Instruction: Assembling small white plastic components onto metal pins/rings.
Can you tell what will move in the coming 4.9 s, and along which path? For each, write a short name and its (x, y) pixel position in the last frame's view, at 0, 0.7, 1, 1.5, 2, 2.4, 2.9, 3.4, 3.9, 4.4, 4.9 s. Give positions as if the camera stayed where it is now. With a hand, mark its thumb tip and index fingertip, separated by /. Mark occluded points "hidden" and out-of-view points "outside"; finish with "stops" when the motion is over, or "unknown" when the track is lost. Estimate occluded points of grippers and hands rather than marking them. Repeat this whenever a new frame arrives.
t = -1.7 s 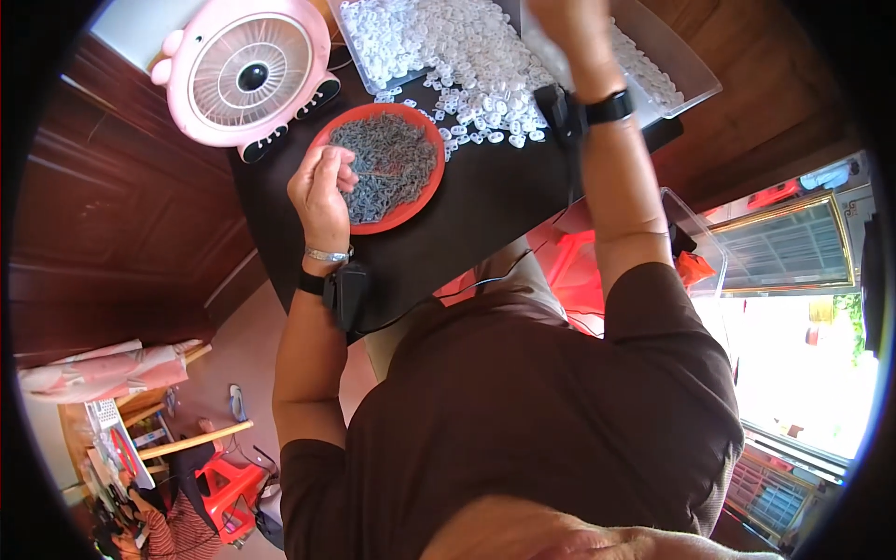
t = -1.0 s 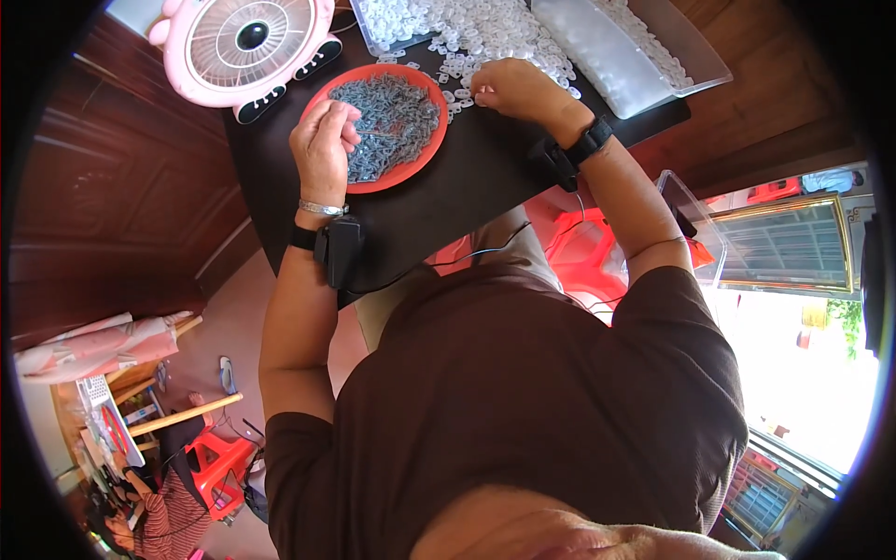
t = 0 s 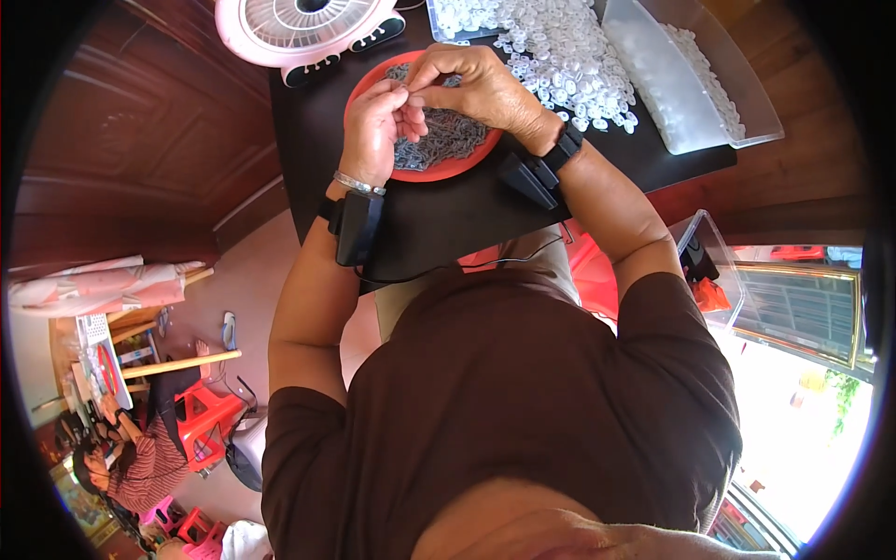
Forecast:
small white plastic piece: (407, 92) (406, 92) (411, 94) (430, 96) (409, 92) (410, 90) (418, 96) (421, 101) (413, 98) (406, 89) (394, 82)
left hand: (397, 87)/(412, 100) (406, 96)/(409, 105) (406, 95)/(414, 106) (427, 101)/(428, 106) (402, 93)/(413, 102) (410, 93)/(414, 102) (418, 99)/(422, 112) (421, 102)/(423, 119) (414, 100)/(417, 114) (405, 94)/(407, 104) (402, 85)/(405, 94)
right hand: (419, 100)/(414, 91) (434, 94)/(434, 87) (424, 75)/(440, 78) (417, 80)/(424, 94) (420, 89)/(421, 102) (431, 66)/(437, 82) (421, 79)/(420, 93) (421, 88)/(426, 97) (416, 87)/(427, 89) (423, 481)/(418, 437) (624, 431)/(644, 396)

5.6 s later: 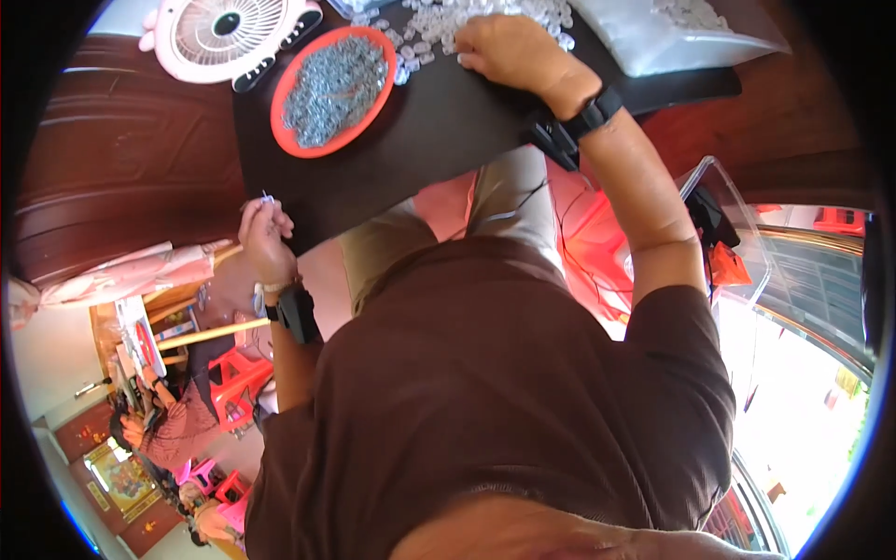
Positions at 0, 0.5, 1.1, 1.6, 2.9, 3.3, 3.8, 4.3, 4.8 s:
small white plastic piece: (266, 200) (270, 195) (268, 198) (276, 194) (312, 68) (312, 65) (308, 61) (326, 66) (328, 66)
small white plastic piece: hidden hidden (441, 21) (448, 23) (321, 67) (323, 49) (330, 54) (322, 50) (326, 48)
left hand: (267, 201)/(273, 201) (268, 197)/(273, 196) (271, 197)/(275, 199) (277, 196)/(282, 198) (304, 71)/(320, 76) (309, 69)/(325, 72) (305, 66)/(320, 67) (324, 69)/(334, 79) unknown
right hand: (464, 54)/(465, 46) (462, 27)/(458, 18) (454, 28)/(438, 12) (458, 34)/(434, 14) (326, 72)/(324, 69) (331, 46)/(323, 42) stops

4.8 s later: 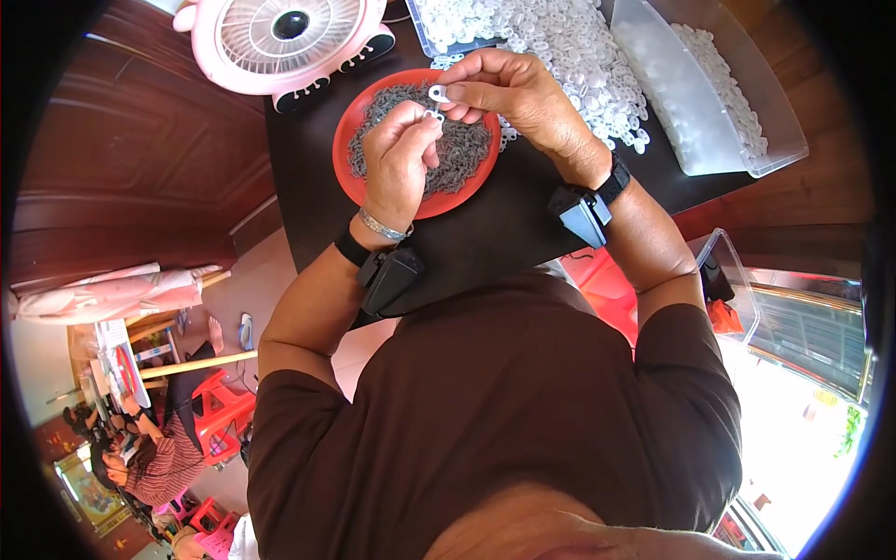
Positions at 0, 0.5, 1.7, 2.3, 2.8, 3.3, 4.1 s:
small white plastic piece: (438, 94) (435, 101) hidden hidden (441, 114) stops
right hand: (454, 93)/(441, 84) (452, 100)/(440, 92) (443, 137)/(439, 116) (439, 140)/(436, 119) (437, 139)/(430, 101) (435, 144)/(443, 113) (435, 143)/(430, 108)

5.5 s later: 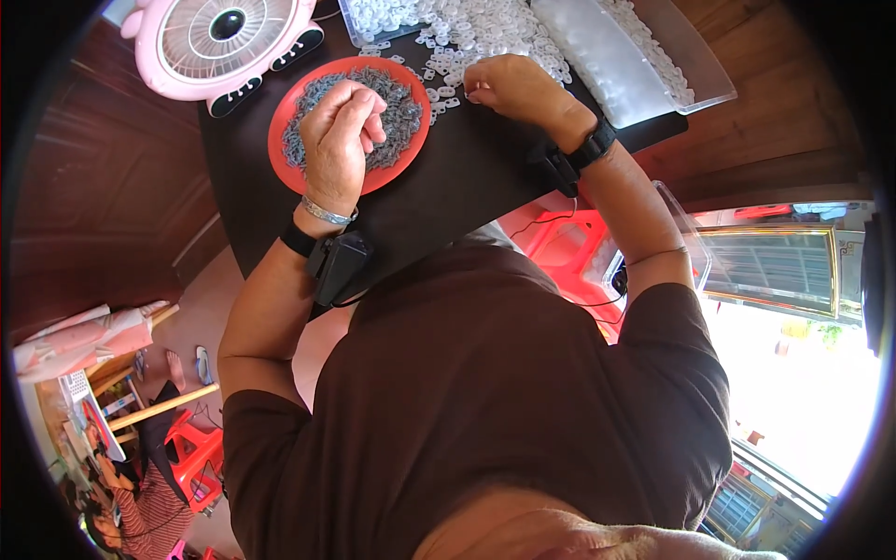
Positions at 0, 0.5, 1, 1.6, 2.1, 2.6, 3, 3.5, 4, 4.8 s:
small white plastic piece: hidden hidden (397, 92) (406, 111) (403, 112) (409, 109) (410, 111) (412, 117) (418, 122) (403, 112)
left hand: (364, 92)/(380, 108) (370, 94)/(387, 111) (394, 101)/(412, 116) (404, 111)/(414, 130) (399, 113)/(409, 132) (407, 114)/(411, 132) (411, 113)/(415, 132) (413, 120)/(412, 137) (416, 126)/(413, 144) (398, 114)/(403, 134)
right hand: (474, 94)/(476, 88) (473, 92)/(477, 86) (414, 86)/(410, 83) (450, 118)/(449, 107) (545, 118)/(543, 113) (538, 108)/(542, 108) (470, 90)/(460, 85) (427, 98)/(420, 106) (427, 106)/(425, 115) (456, 50)/(457, 55)

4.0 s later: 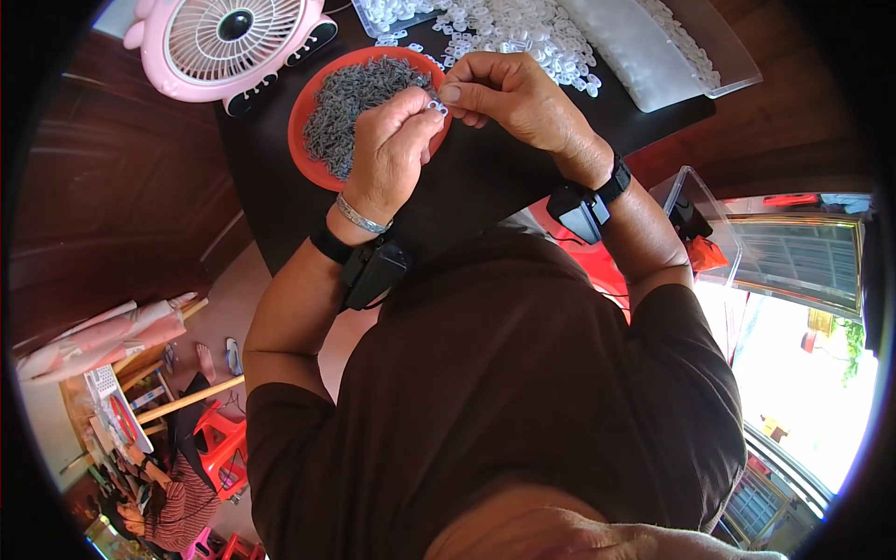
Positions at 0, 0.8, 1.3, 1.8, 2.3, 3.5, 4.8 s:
small white plastic piece: (438, 108) (422, 99) (396, 81) (398, 82) (372, 72) (381, 82) (375, 80)
small grey pin: (437, 98) (423, 91) (397, 74) (400, 74) (372, 63) hidden hidden
small white plastic piece: hidden hidden hidden hidden (396, 30) (377, 68) (375, 77)
left hand: (437, 112)/(435, 130) (417, 100)/(424, 121) (393, 85)/(401, 105) (396, 86)/(400, 108) (371, 77)/(382, 93) (377, 82)/(386, 99) (358, 75)/(379, 83)
right hand: (446, 92)/(445, 101) (473, 34)/(474, 39) (464, 22)/(450, 20) (465, 22)/(459, 19) (407, 24)/(398, 21) (390, 64)/(384, 60) (384, 97)/(365, 64)

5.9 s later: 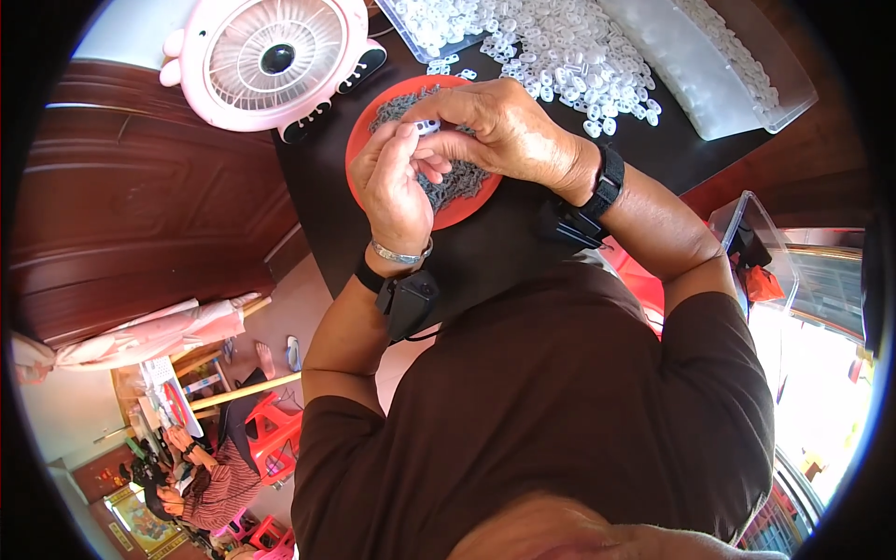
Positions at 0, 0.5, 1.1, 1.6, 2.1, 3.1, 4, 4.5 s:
small white plastic piece: hidden hidden hidden hidden hidden hidden (402, 106) (428, 113)
left hand: (400, 127)/(427, 133) (404, 130)/(431, 142) (395, 116)/(427, 120) (396, 114)/(427, 120) (400, 112)/(429, 117) (418, 108)/(432, 118) (396, 108)/(410, 117) (416, 112)/(434, 118)

